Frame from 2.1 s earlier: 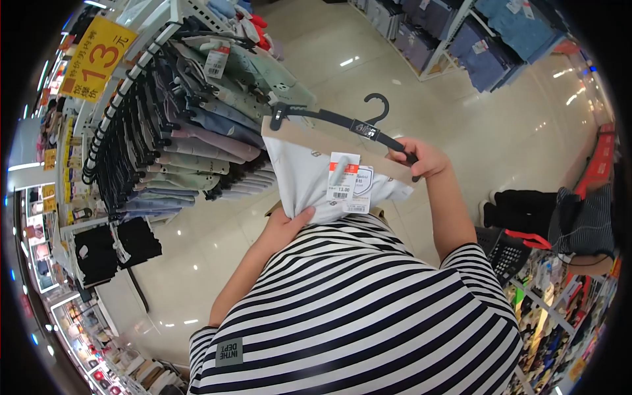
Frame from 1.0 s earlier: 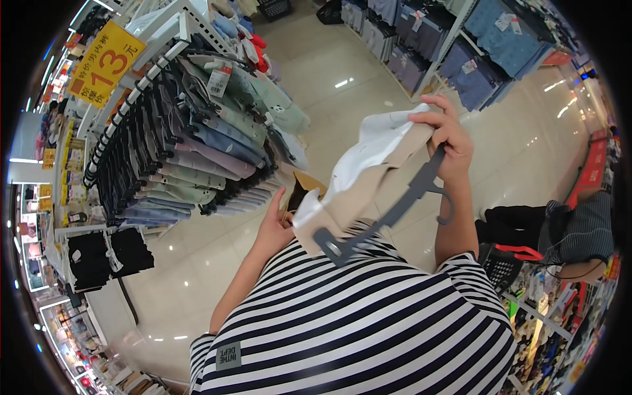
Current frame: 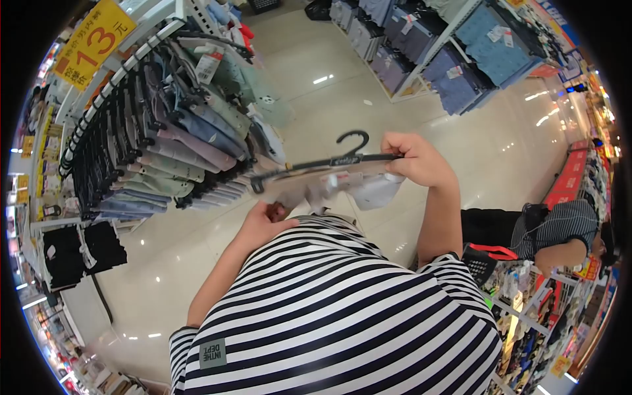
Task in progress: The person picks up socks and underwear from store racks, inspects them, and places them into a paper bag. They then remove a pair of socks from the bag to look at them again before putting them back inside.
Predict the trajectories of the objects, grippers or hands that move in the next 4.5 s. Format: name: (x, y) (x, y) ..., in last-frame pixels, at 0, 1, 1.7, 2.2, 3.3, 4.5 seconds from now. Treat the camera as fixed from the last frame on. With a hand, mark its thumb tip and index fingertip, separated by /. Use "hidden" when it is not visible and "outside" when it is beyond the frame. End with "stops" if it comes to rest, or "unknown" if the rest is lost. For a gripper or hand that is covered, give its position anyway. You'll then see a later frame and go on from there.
white underwear on black hanger: (331, 184) (319, 130) (259, 123) (269, 139) (227, 171) hidden
green panda-print underwear on black hanger: (235, 73) (235, 73) (235, 73) (235, 73) (231, 92) (277, 183)
brown paper bag: (295, 200) (264, 204) (254, 203) (241, 215) (245, 247) hidden
left hand: (292, 221)/(284, 198) (250, 225)/(255, 229) (229, 227)/(237, 229) (234, 229)/(240, 232) (251, 249)/(258, 251) (239, 242)/(238, 236)
right hand: (392, 167)/(397, 159) (319, 142)/(323, 142) (252, 137)/(259, 134) (274, 165)/(279, 154) (200, 61)/(198, 61) (319, 140)/(310, 147)

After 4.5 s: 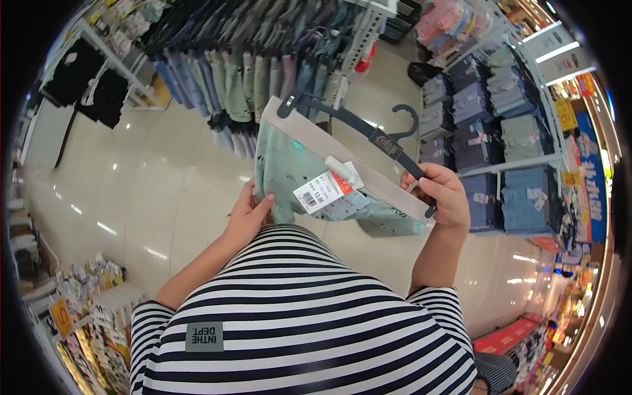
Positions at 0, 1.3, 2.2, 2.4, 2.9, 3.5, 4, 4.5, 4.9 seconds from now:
green panda-print underwear on black hanger: (336, 178) (165, 153) (153, 187) (158, 150) (173, 168) (166, 165) (183, 162) (333, 170) (412, 171)
brown paper bag: hidden hidden (116, 173) (111, 182) (98, 204) (112, 192) (125, 181) (174, 155) (198, 150)
left hand: (273, 197)/(271, 191) (136, 179)/(144, 157) (85, 190)/(115, 184) (100, 208)/(114, 191) (93, 158)/(116, 171) (122, 170)/(131, 161) (148, 153)/(157, 165) (165, 154)/(168, 158) (177, 150)/(181, 154)
right hand: (423, 180)/(411, 179) (139, 213)/(136, 191) (140, 141)/(142, 142) (165, 101)/(156, 112) (136, 123)/(161, 129) (109, 179)/(118, 161) (155, 185)/(157, 178) (358, 177)/(351, 169) (451, 148)/(445, 149)

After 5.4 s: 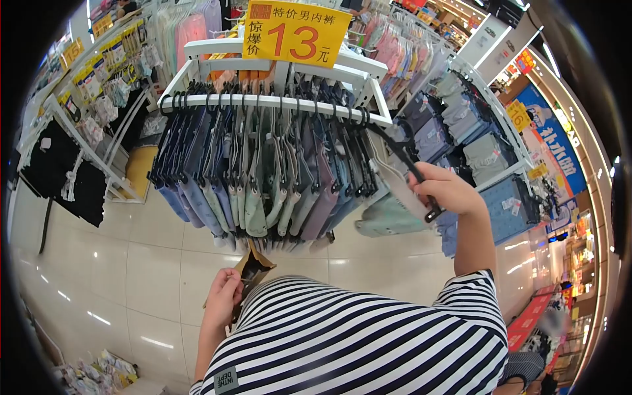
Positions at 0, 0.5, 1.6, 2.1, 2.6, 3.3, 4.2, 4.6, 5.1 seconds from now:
green panda-print underwear on black hanger: (397, 202) (371, 200) hidden hidden hidden hidden hidden hidden hidden
brown paper bag: (251, 269) (246, 276) (140, 259) (110, 249) (87, 172) (113, 113) (147, 77) (166, 57) (180, 47)
left hand: (236, 275)/(239, 276) (234, 278)/(237, 278) (122, 261)/(126, 265) (100, 249)/(103, 251) (81, 179)/(83, 181) (106, 112)/(108, 114) (139, 77)/(139, 79) (158, 59)/(157, 61) (175, 48)/(174, 51)
right hand: (419, 190)/(416, 188) (387, 159)/(385, 160) (362, 188)/(378, 172) (109, 228)/(112, 229) (121, 154)/(124, 155) (158, 156)/(162, 158) (170, 127)/(169, 131) (181, 114)/(184, 118) (189, 97)/(188, 103)

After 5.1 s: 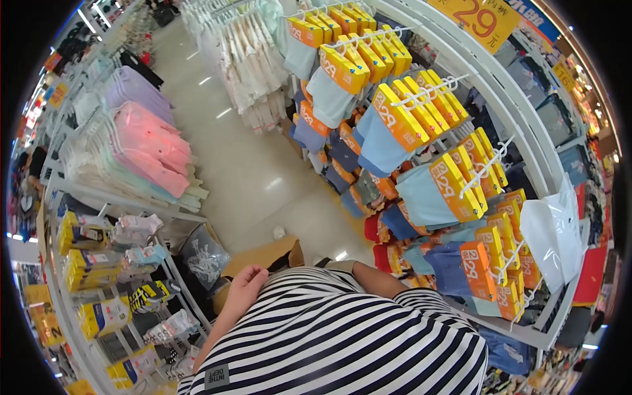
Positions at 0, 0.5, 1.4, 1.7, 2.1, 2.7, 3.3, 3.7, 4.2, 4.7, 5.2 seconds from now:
brown paper bag: (267, 259) (235, 191) (236, 152) (252, 135) (256, 128) (243, 113) (234, 101) (229, 96) (211, 80) (196, 89) (215, 91)
black smartphone: hidden hidden (325, 228) (339, 195) (344, 195) hidden hidden hidden hidden hidden hidden
blue-purple underwear pack with orange header: (311, 126) (311, 126) (311, 126) (311, 126) (311, 126) (311, 126) (314, 125) (306, 120) (243, 88) (218, 78) (219, 83)
left hand: (265, 272)/(267, 274) (228, 198)/(232, 203) (223, 157)/(225, 164) (230, 141)/(233, 147) (238, 134)/(241, 140) (227, 120)/(229, 125) (223, 103)/(223, 108) (217, 96)/(218, 99) (218, 87)/(229, 78) (210, 96)/(222, 80) (202, 84)/(216, 77)
right hand: (325, 270)/(327, 273) (307, 242)/(309, 243) (322, 222)/(322, 229) (344, 186)/(334, 196) (347, 184)/(337, 195) (303, 180)/(303, 183) (309, 128)/(324, 136) (299, 120)/(309, 126) (249, 71)/(249, 74) (198, 80)/(206, 65) (217, 78)/(232, 63)

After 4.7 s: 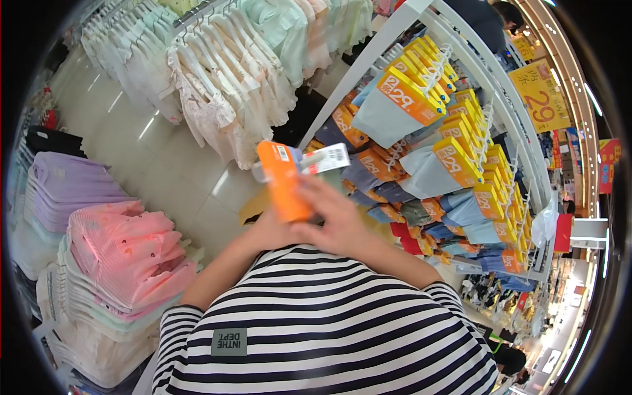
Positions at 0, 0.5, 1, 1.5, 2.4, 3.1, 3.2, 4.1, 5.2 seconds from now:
brown paper bag: (255, 207) (284, 197) (310, 189) (330, 183) (350, 192) (347, 205) (358, 216) (412, 353) (441, 366)
blue-purple underwear pack with orange header: (294, 180) (279, 178) (299, 165) (375, 192) (370, 175) (391, 181) (391, 181) hidden hidden
left hand: (308, 222)/(303, 182) (266, 197)/(274, 170) (304, 201)/(305, 171) (334, 198)/(324, 176) (335, 213)/(341, 190) (346, 246)/(370, 216) (355, 264)/(383, 237) (399, 362)/(402, 365) (441, 370)/(438, 370)
right hand: (303, 218)/(306, 185) (330, 201)/(343, 166) (348, 206)/(362, 170) (382, 198)/(380, 190) (382, 192)/(382, 187) (341, 233)/(341, 229) (338, 244)/(339, 241) (369, 322)/(367, 320) (426, 383)/(421, 387)

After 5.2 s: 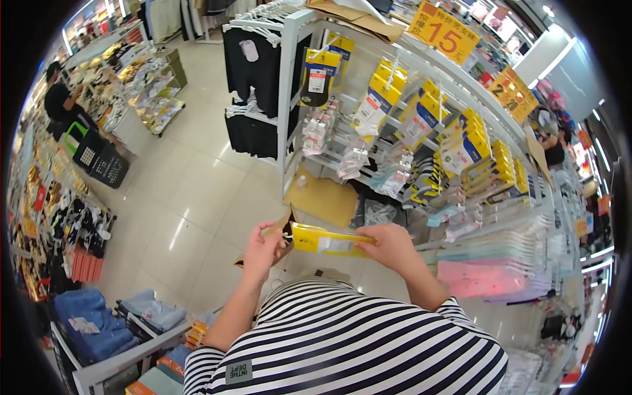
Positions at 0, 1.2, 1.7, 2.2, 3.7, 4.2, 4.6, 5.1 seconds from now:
brown paper bag: (276, 237) (394, 232) (405, 246) hidden (402, 239) (440, 249) (463, 256) (455, 245)
gray socks in yellow and blue package: (331, 241) (426, 224) (406, 207) (420, 203) (441, 236) (476, 253) (497, 230) (496, 205)
left hand: (281, 231)/(276, 225) (389, 227)/(385, 213) (408, 215)/(402, 209) (419, 224)/(417, 222) (417, 261)/(410, 263) (460, 268)/(454, 269) (459, 258)/(457, 254) (454, 256)/(450, 254)
right hand: (360, 244)/(360, 233) (442, 243)/(439, 234) (432, 243)/(438, 222) (432, 244)/(427, 238) (439, 259)/(440, 249) (479, 261)/(477, 256) (498, 239)/(497, 231) (498, 215)/(496, 210)

